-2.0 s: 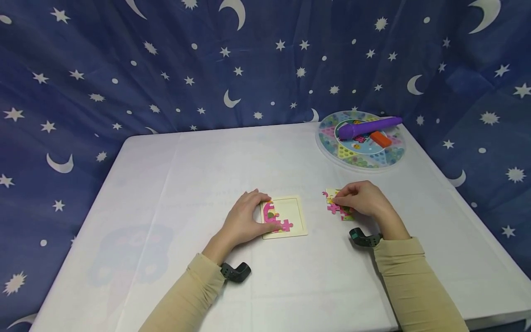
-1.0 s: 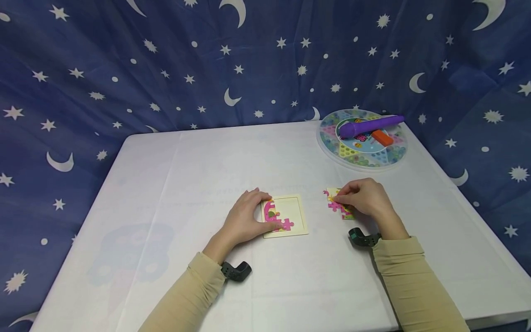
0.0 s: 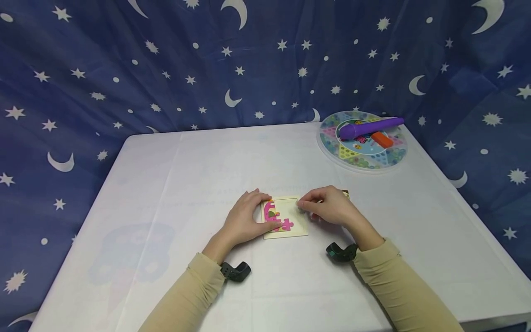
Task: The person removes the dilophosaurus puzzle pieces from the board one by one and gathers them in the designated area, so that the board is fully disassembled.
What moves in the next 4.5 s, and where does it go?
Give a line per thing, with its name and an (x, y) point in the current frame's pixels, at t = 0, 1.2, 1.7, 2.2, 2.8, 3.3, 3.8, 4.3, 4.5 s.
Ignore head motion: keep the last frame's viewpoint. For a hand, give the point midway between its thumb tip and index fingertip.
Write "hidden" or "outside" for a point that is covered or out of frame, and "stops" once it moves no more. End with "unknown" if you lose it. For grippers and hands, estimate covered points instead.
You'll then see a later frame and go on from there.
right hand: (298, 206) (289, 221) (289, 221) (286, 225) stops

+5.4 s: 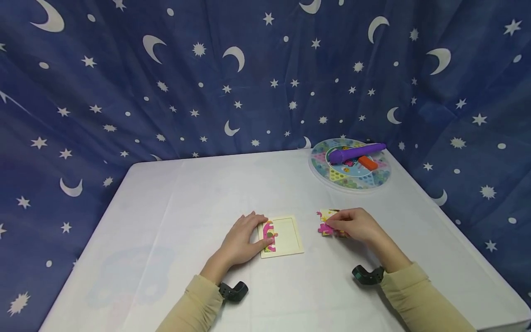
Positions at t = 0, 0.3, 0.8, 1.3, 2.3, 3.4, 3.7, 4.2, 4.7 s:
right hand: (326, 223) (329, 227) (330, 229) (332, 229) (289, 224) (269, 225) stops

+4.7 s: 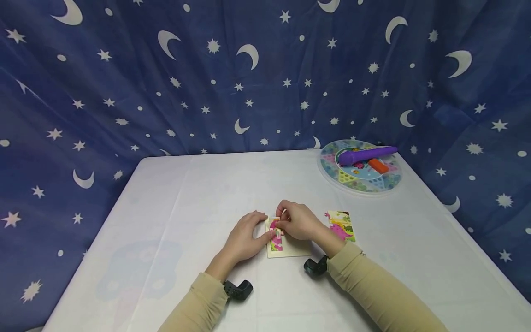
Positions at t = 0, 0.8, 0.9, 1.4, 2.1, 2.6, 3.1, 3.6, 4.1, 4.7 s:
dinosaur head corner puzzle piece: (275, 224) (277, 218) (283, 214) (319, 215) (325, 216) stops
right hand: (276, 221) (277, 215) (282, 211) (319, 208) (324, 211) (310, 209) (278, 227) stops

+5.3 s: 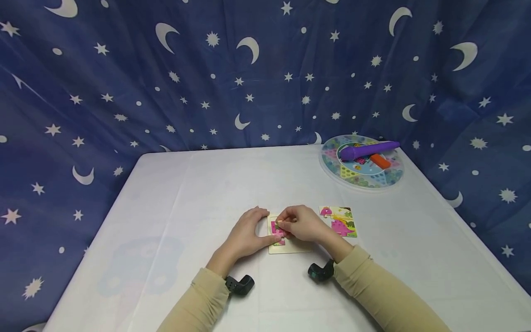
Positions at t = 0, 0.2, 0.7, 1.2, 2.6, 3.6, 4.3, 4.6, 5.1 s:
pink and green edge puzzle piece: (277, 227) (277, 228) (276, 232) (276, 228) (277, 229) (309, 217) (326, 221) (327, 219) hidden
left hand: (274, 225) (273, 225) (273, 226) (274, 225) (274, 239) stops
right hand: (277, 225) (276, 224) (276, 231) (275, 224) (276, 225) (311, 211) (328, 217) (329, 215) (312, 212)

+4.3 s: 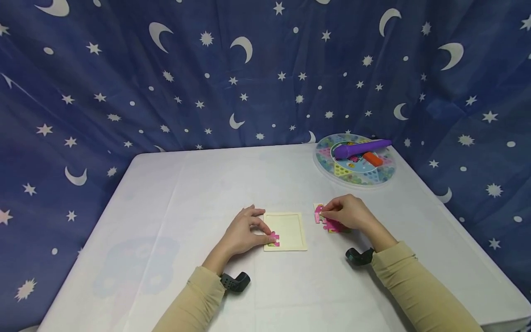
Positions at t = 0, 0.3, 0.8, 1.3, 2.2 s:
left hand: (271, 238) (271, 238) (271, 238) (271, 236) (268, 226)
right hand: (322, 214) (323, 212) (306, 209) (277, 233) (275, 235)

